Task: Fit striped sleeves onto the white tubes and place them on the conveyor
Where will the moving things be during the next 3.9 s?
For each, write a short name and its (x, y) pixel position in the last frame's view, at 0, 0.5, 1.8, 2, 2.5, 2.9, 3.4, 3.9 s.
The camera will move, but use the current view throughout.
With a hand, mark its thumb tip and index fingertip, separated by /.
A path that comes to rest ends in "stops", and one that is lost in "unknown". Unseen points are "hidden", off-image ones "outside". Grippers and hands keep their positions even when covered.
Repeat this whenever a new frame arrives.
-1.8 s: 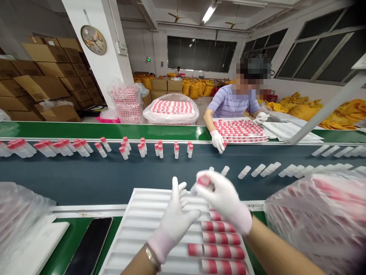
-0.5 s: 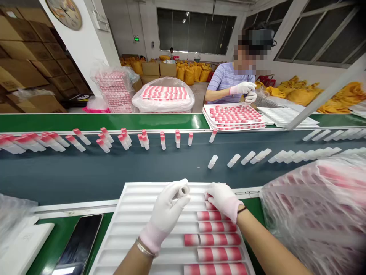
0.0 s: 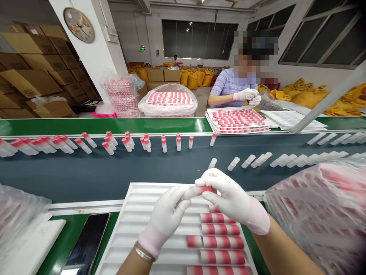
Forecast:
white tube: (191, 192) (183, 197) (174, 146) (174, 146) (153, 145) stops
red striped sleeve: (206, 189) (187, 196) (175, 139) (174, 140) (151, 139) stops
white tube: (213, 163) (213, 163) (213, 163) (213, 163) (213, 163) (187, 166) (177, 181) (176, 189)
red striped sleeve: (215, 208) (215, 208) (215, 208) (215, 208) (215, 208) (221, 194) (187, 176) (182, 189)
left hand: (189, 200)/(195, 191) (188, 204)/(191, 204) (155, 192)/(144, 181) (155, 195)/(149, 185) (193, 176)/(188, 163) (192, 173)/(194, 166) (179, 189)/(182, 178) (182, 201)/(188, 195)
right hand: (204, 192)/(196, 191) (186, 203)/(183, 197) (181, 143)/(182, 141) (179, 141)/(182, 139) (194, 153)/(197, 154) (227, 199)/(223, 199) (195, 181)/(187, 179) (186, 196)/(179, 184)

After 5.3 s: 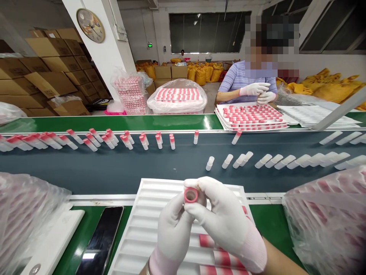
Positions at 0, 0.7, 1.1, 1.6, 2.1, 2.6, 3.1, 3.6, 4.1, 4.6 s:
white tube: (190, 198) (183, 186) (192, 137) (172, 138) stops
red striped sleeve: (191, 195) (187, 187) (195, 133) (169, 133) stops
white tube: (210, 163) (210, 163) (210, 163) (192, 158) (196, 173) (195, 178) (194, 183) stops
red striped sleeve: (226, 207) (226, 207) (226, 207) (226, 207) (226, 206) (222, 195) (203, 185) (198, 191) (196, 189) (196, 185)
left hand: (196, 202)/(200, 198) (191, 190)/(177, 167) (197, 174)/(186, 158) (197, 165)/(198, 161) (198, 182)/(199, 174) (198, 184)/(197, 179) (200, 190)/(202, 190) (201, 200)/(202, 203) (196, 195)/(200, 197) (195, 192)/(181, 173)
right hand: (191, 201)/(186, 197) (189, 189)/(180, 187) (195, 138)/(199, 125) (214, 169)/(214, 168) (231, 208)/(226, 210) (226, 201)/(224, 203) (206, 189)/(199, 188) (195, 199)/(191, 192) (191, 193)/(190, 191) (195, 189)/(189, 184)

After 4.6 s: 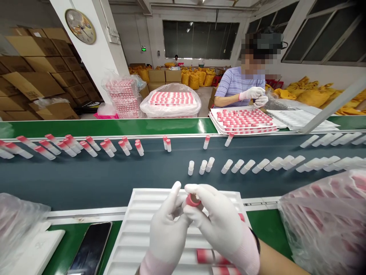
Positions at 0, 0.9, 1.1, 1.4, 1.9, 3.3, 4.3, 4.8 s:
white tube: (192, 203) (201, 146) (201, 147) (180, 148) stops
red striped sleeve: (193, 200) (202, 139) (202, 140) (181, 141) stops
white tube: (191, 167) (184, 165) (182, 165) (179, 175) (200, 192) (201, 208) (185, 191) (204, 147)
red striped sleeve: (236, 216) (236, 216) (236, 216) (236, 216) (232, 201) (200, 209) (192, 188) (205, 139)
white tube: (203, 167) (203, 167) (203, 167) (203, 167) (203, 167) (203, 167) (203, 167) (167, 167)
left hand: (192, 206)/(177, 183) (188, 172)/(185, 163) (186, 168)/(185, 163) (183, 178)/(180, 170) (201, 197)/(199, 192) (198, 221)/(201, 223) (187, 201)/(169, 174) (172, 173)/(168, 166)
right hand: (192, 203)/(185, 198) (201, 141)/(204, 136) (200, 142)/(204, 135) (229, 178)/(229, 182) (238, 207)/(231, 204) (195, 222)/(186, 207) (193, 187)/(192, 184) (204, 142)/(207, 134)

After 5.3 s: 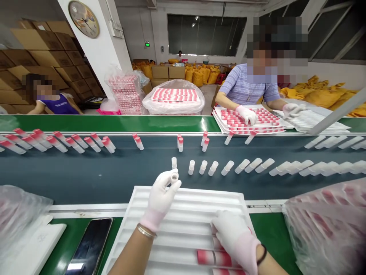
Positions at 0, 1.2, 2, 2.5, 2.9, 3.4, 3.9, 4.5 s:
white tube: (173, 179) (189, 217) (190, 221) (183, 213) (196, 147) (184, 150) stops
red striped sleeve: (216, 228) (192, 211) (192, 219) (186, 211) (199, 140) (185, 144) stops
white tube: (174, 164) (174, 164) (174, 164) (174, 164) (174, 164) (146, 162) (163, 188) (177, 200)
left hand: (177, 181)/(178, 177) (197, 228)/(193, 232) (189, 220)/(194, 227) (189, 214)/(177, 178) (156, 175)/(138, 160) (153, 169)/(153, 164) (169, 191)/(170, 187) (181, 202)/(183, 194)
right hand: (223, 234)/(219, 236) (194, 220)/(186, 215) (190, 225)/(186, 223) (186, 216)/(186, 220) (201, 144)/(203, 131) (194, 145)/(200, 132) (235, 232)/(232, 237) (236, 231)/(232, 233)

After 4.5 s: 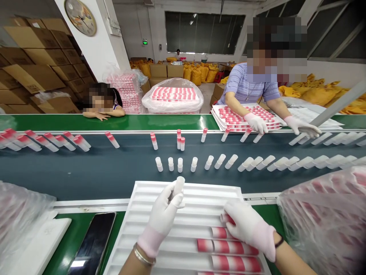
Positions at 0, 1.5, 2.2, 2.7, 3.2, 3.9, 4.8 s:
white tube: (178, 187) (193, 218) (186, 204) (165, 194) (186, 140) (157, 143) (157, 143)
red striped sleeve: (226, 218) (195, 221) (191, 201) (184, 193) (188, 134) (155, 136) (155, 136)
white tube: (159, 164) (159, 164) (159, 164) (159, 164) (159, 164) (127, 165) (169, 196)
red striped sleeve: (205, 245) (205, 245) (205, 245) (205, 245) hidden hidden (183, 191)
left hand: (181, 193)/(183, 186) (195, 226)/(194, 232) (188, 206)/(193, 205) (179, 203)/(158, 173) (137, 172)/(126, 161) (137, 170)/(135, 165) (175, 198)/(178, 189)
right hand: (233, 220)/(229, 222) (186, 235)/(193, 231) (187, 205)/(185, 201) (184, 195)/(181, 191) (185, 135)/(189, 132) unknown

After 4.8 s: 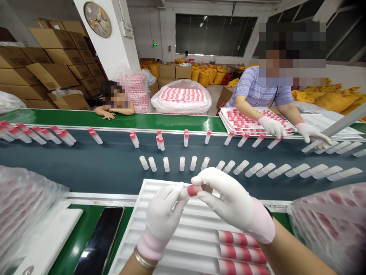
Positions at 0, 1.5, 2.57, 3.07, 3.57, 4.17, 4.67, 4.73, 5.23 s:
white tube: (182, 194) (185, 195) (167, 207) (185, 139) (180, 144) stops
red striped sleeve: (194, 190) (189, 193) (171, 199) (187, 133) (180, 137) stops
white tube: (144, 163) (144, 163) (144, 163) (144, 163) (109, 157) (169, 198) (178, 208) (178, 210) (179, 211)
red striped sleeve: (249, 229) (249, 229) (249, 229) (249, 229) (249, 229) (211, 203) (188, 205) (186, 205) (183, 207)
left hand: (185, 197)/(187, 188) (189, 200)/(192, 192) (179, 209)/(161, 187) (124, 171)/(110, 157) (121, 164)/(118, 163) (175, 197)/(176, 201) (184, 213)/(189, 211) (185, 213)/(189, 209) (185, 218)/(191, 206)
right hand: (201, 192)/(197, 192) (186, 205)/(182, 190) (175, 211)/(175, 214) (189, 133)/(192, 129) (207, 154)/(209, 159) (214, 211)/(209, 207) (182, 215)/(180, 208) (181, 218)/(179, 206) (179, 221)/(176, 216)

